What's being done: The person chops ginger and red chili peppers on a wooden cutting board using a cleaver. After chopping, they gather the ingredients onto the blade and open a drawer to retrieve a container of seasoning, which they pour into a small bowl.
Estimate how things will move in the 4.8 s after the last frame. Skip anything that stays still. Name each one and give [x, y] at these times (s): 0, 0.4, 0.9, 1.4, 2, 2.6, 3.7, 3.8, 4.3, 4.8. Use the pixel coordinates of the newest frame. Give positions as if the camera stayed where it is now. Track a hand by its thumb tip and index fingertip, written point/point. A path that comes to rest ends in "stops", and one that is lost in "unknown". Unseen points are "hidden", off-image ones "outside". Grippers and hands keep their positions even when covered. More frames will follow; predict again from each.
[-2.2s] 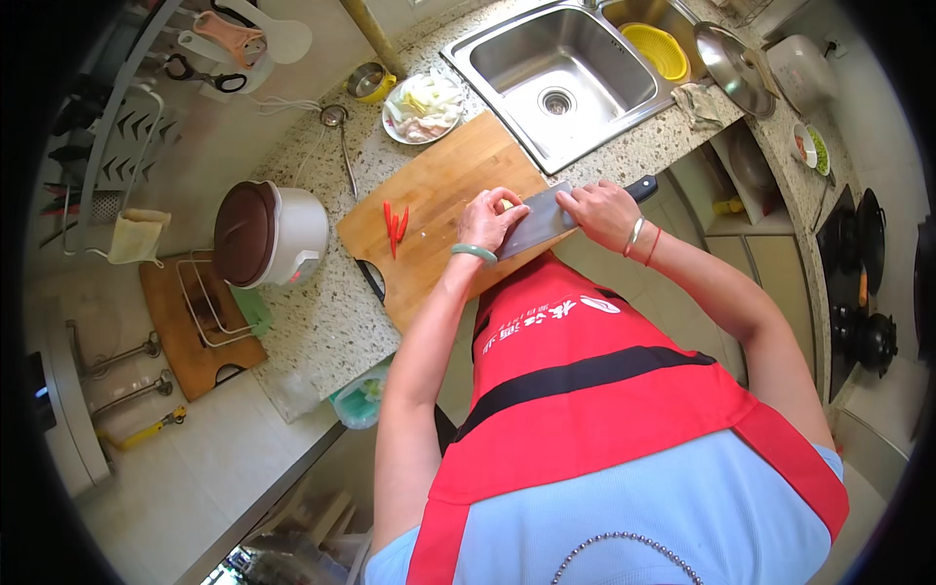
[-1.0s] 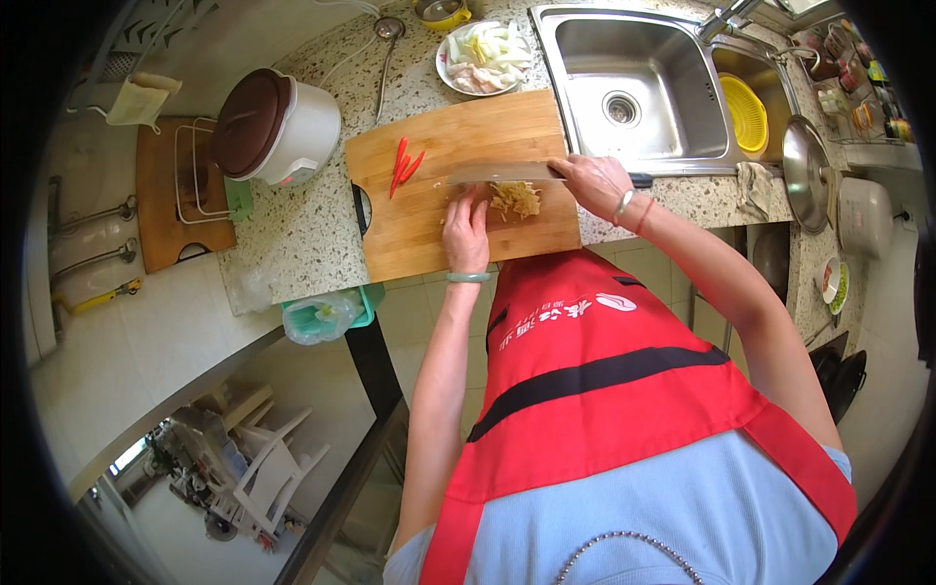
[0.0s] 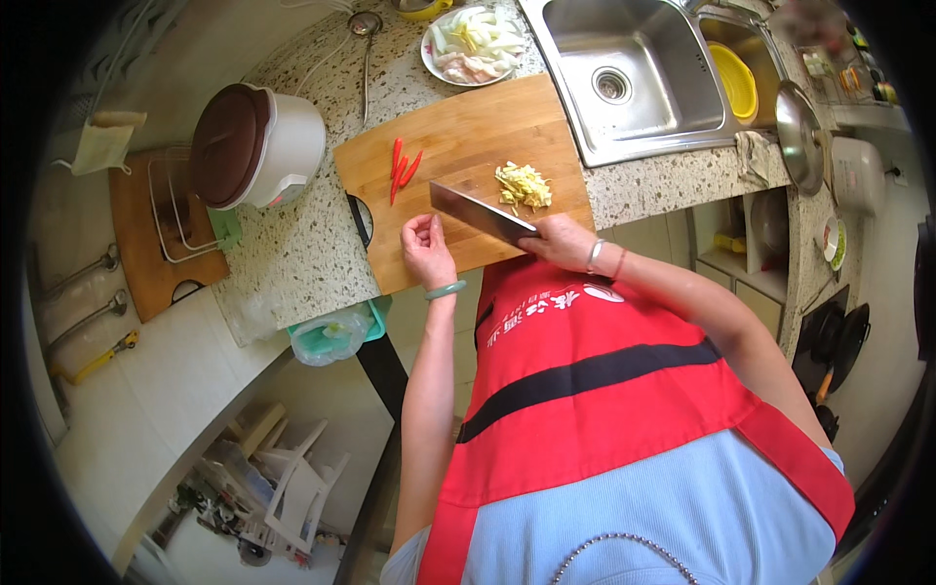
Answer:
steel cleaver with black handle: [488, 219] [529, 191] [534, 173] [535, 177] [532, 192] [533, 182] [546, 178] [544, 179] [545, 199] [551, 199]
left hand: [434, 216]/[428, 218] [457, 204]/[449, 192] [496, 168]/[497, 163] [499, 178]/[498, 173] [494, 188]/[498, 183] [502, 171]/[501, 163] [518, 159]/[520, 155] [518, 161]/[516, 156] [516, 171]/[519, 170] [532, 170]/[534, 168]
right hand: [521, 243]/[536, 247] [562, 221]/[567, 229] [577, 171]/[580, 176] [576, 180]/[578, 182] [575, 192]/[577, 196] [573, 194]/[576, 197] [578, 202]/[582, 205] [576, 202]/[579, 205] [567, 222]/[574, 227] [571, 226]/[574, 231]

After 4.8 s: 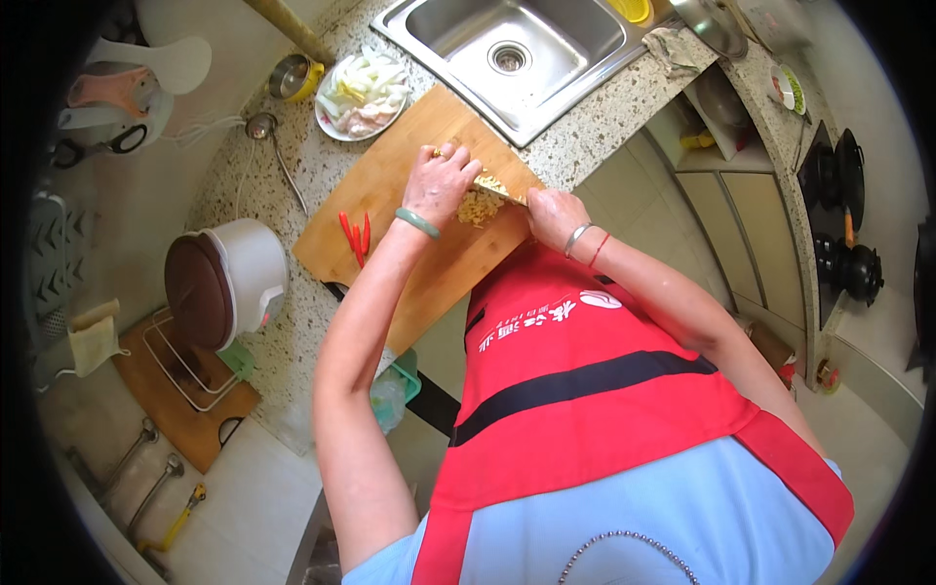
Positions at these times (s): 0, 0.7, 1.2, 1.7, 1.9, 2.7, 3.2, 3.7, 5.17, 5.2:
steel cleaver with black handle: [500, 195] [471, 188] [470, 196] [479, 209] [493, 228] [475, 206] [478, 198] [478, 190] [468, 190] [468, 191]
left hand: [469, 178]/[469, 176] [434, 183]/[432, 178] [436, 202]/[434, 198] [441, 215]/[442, 212] [455, 238]/[456, 235] [435, 214]/[437, 210] [439, 207]/[440, 202] [442, 193]/[443, 190] [439, 201]/[436, 195] [440, 200]/[435, 194]
right hand: [533, 209]/[539, 211] [515, 198]/[519, 201] [516, 196]/[522, 196] [518, 196]/[524, 196] [531, 215]/[536, 215] [516, 190]/[519, 192] [516, 187]/[521, 189] [520, 183]/[523, 185] [514, 188]/[519, 190] [514, 188]/[518, 189]

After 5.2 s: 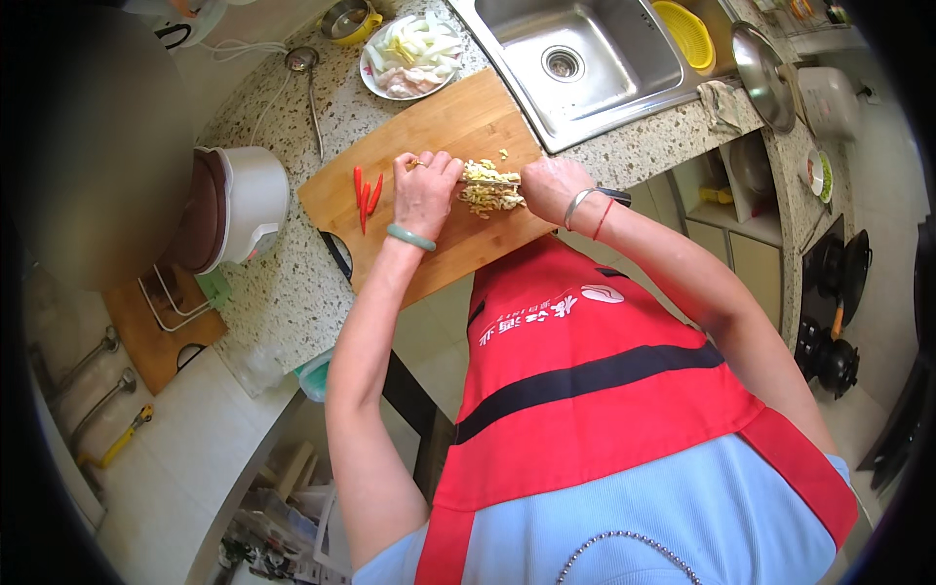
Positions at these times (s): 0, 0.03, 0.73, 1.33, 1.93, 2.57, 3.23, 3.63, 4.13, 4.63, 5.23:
steel cleaver with black handle: [490, 180] [490, 181] [500, 188] [515, 173] [494, 215] [546, 195] [523, 179] [509, 172] [449, 219] [508, 182] [536, 194]
left hand: [459, 184]/[458, 176] [460, 182]/[458, 175] [467, 174]/[468, 170] [482, 156]/[485, 154] [552, 261]/[538, 198] [454, 194]/[441, 163] [449, 198]/[444, 176] [456, 202]/[458, 178] [388, 211]/[379, 202] [482, 224]/[471, 192] [478, 199]/[467, 164]
right hand: [535, 192]/[538, 194] [534, 191]/[538, 194] [537, 202]/[539, 203] [544, 191]/[553, 191] [547, 223]/[551, 216] [600, 219]/[598, 201] [556, 229]/[554, 209] [536, 223]/[535, 219] [477, 251]/[482, 259] [522, 221]/[530, 231] [558, 238]/[564, 252]

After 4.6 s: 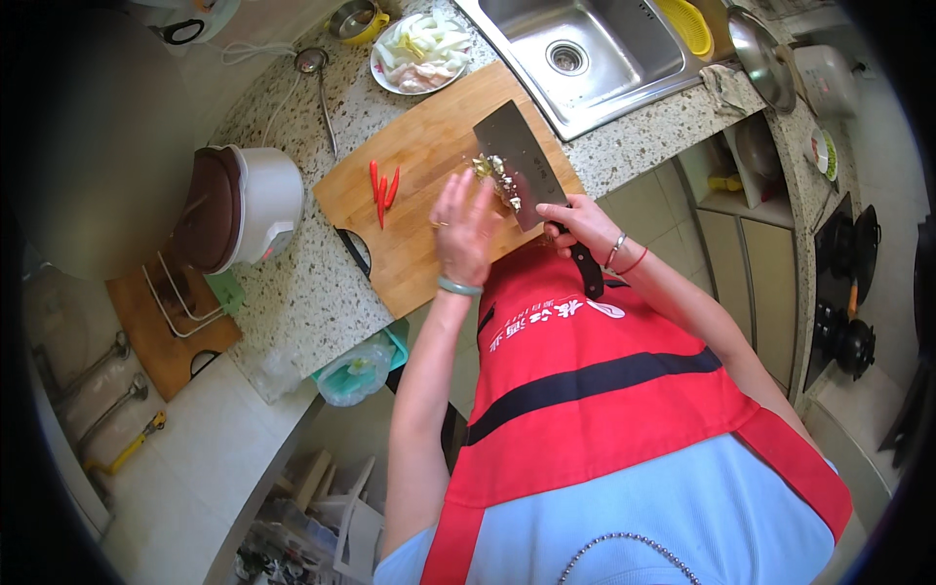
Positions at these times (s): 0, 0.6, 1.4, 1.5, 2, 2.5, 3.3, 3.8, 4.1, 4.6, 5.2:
steel cleaver with black handle: [524, 170] [553, 179] [520, 189] [520, 190] [518, 191] [513, 191] [535, 187] [483, 210] [517, 189] [557, 207] [527, 201]
left hand: [501, 212]/[488, 181] [496, 189]/[482, 154] [472, 175]/[465, 177] [473, 177]/[464, 180] [471, 181]/[464, 180] [468, 181]/[463, 178] [474, 180]/[469, 170] [415, 199]/[409, 187] [423, 195]/[417, 180] [538, 212]/[516, 171] [395, 180]/[392, 170]
right hand: [540, 207]/[549, 218] [578, 222]/[585, 236] [555, 226]/[561, 233] [555, 228]/[561, 235] [556, 229]/[561, 233] [544, 228]/[552, 235] [561, 228]/[575, 248] [516, 239]/[527, 248] [555, 228]/[562, 225] [597, 235]/[582, 196] [573, 222]/[575, 220]

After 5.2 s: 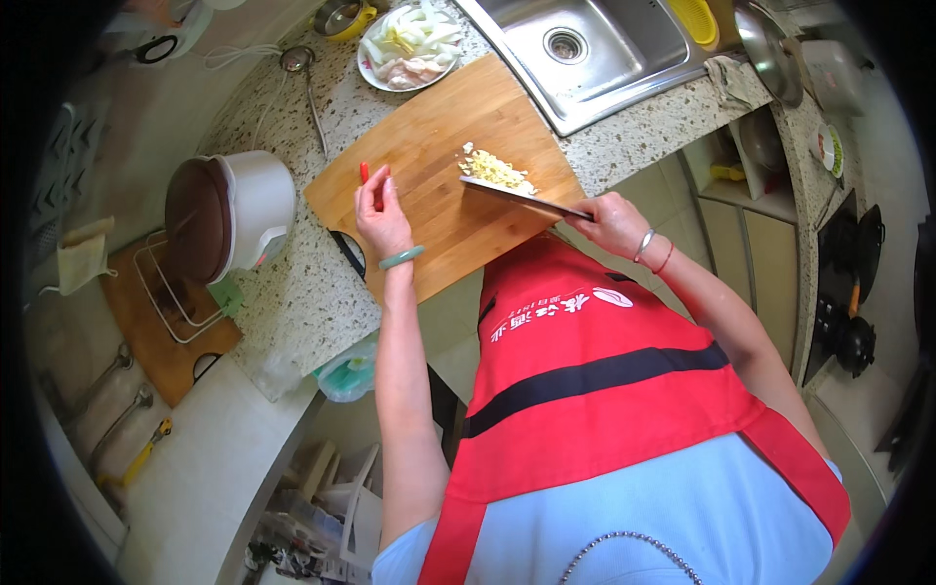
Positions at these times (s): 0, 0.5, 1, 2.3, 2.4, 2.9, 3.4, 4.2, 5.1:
steel cleaver with black handle: [524, 199] [494, 194] [503, 194] [492, 190] [491, 186] [489, 197] [479, 202] [484, 189] [538, 218]
bunch of red chili peppers: [370, 184] [384, 188] [451, 216] [448, 195] [447, 194] [448, 196] [447, 202] [449, 193] [451, 201]
left hand: [388, 179]/[385, 168] [398, 190]/[374, 179] [455, 233]/[436, 216] [453, 198]/[446, 191] [453, 198]/[446, 191] [454, 195]/[449, 194] [454, 199]/[450, 201] [458, 200]/[451, 194] [446, 160]/[439, 159]
right hand: [572, 221]/[573, 218] [531, 220]/[543, 231] [544, 231]/[550, 235] [535, 224]/[532, 220] [537, 223]/[533, 218] [541, 228]/[541, 219] [541, 234]/[542, 228] [537, 221]/[532, 203] [599, 244]/[583, 210]

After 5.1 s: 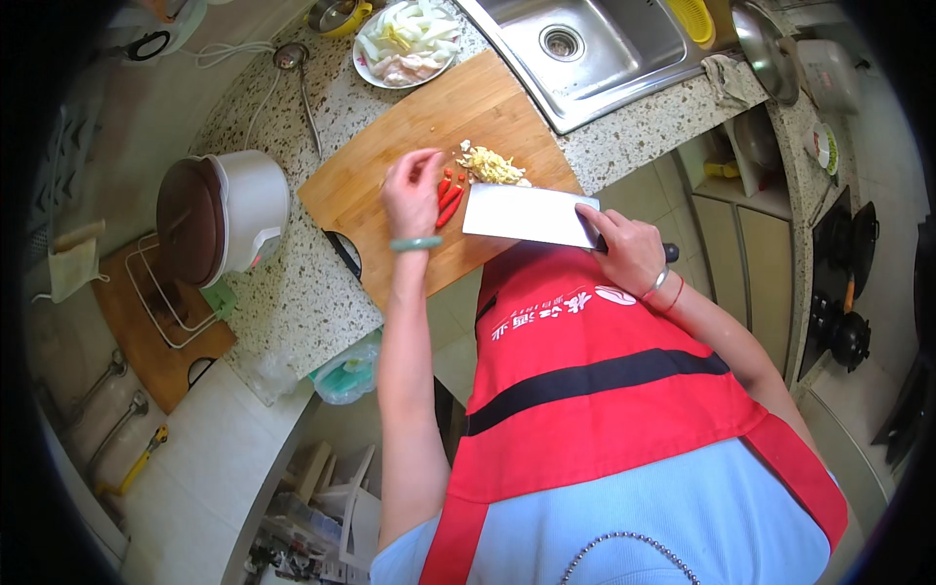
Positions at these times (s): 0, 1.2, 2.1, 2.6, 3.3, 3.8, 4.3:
steel cleaver with black handle: [537, 216] [489, 203] [473, 195] [479, 183] [485, 208] [465, 196] [479, 203]
left hand: [443, 159]/[436, 158] [451, 197]/[442, 196] [447, 195]/[441, 191] [447, 193]/[442, 196] stops
right hand: [598, 242]/[582, 209] [539, 232]/[547, 231] [520, 220]/[527, 220] [524, 214]/[534, 220] [539, 234]/[542, 233] [515, 220]/[522, 221] [529, 231]/[543, 231]

